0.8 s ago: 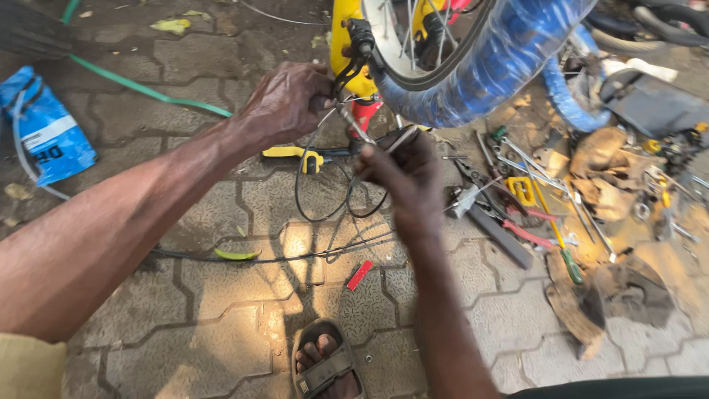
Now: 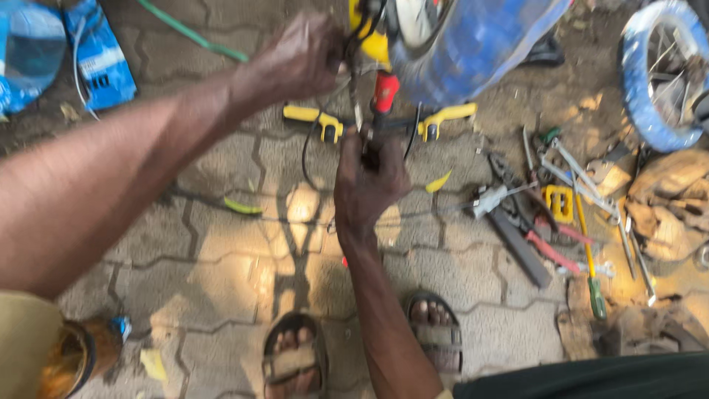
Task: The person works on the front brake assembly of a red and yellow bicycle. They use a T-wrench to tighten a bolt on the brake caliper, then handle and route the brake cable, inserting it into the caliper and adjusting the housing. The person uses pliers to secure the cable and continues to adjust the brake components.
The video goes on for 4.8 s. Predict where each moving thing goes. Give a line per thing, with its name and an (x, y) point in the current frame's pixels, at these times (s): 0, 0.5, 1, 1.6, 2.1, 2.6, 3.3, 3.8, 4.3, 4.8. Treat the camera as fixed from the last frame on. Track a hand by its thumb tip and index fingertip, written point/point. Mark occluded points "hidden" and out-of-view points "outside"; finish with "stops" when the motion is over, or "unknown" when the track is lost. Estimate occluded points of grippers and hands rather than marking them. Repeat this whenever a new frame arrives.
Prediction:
metal T-handle socket wrench: (362, 135) (359, 108) (352, 104) (356, 111) (363, 116) (355, 117) (367, 123) (365, 127) (352, 134) (356, 109)
right hand: (353, 128)/(361, 136) (353, 113)/(357, 123) (344, 111)/(346, 114) (369, 127)/(367, 112) (369, 122)/(353, 136) (350, 127)/(376, 116) (378, 135)/(375, 134) (374, 136)/(355, 130) (324, 146)/(355, 131) (348, 112)/(364, 94)

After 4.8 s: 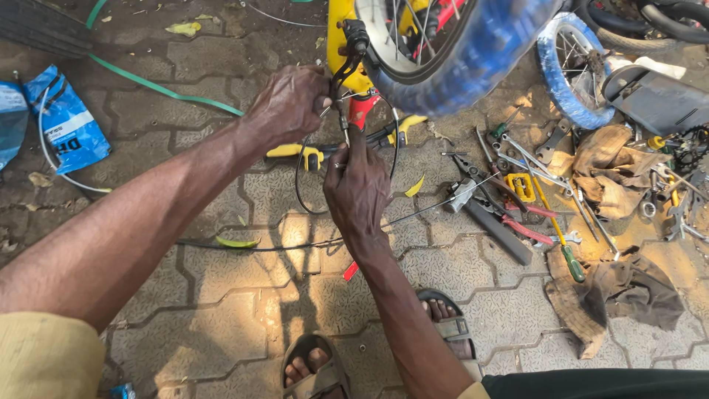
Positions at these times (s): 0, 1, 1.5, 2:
metal T-handle socket wrench: (347, 142) (351, 142) (352, 144) (337, 156)
left hand: (312, 99)/(319, 103) (297, 87)/(316, 79) unknown
right hand: (341, 145)/(351, 129) (349, 128)/(346, 138) (356, 127)/(349, 139) (345, 139)/(330, 147)

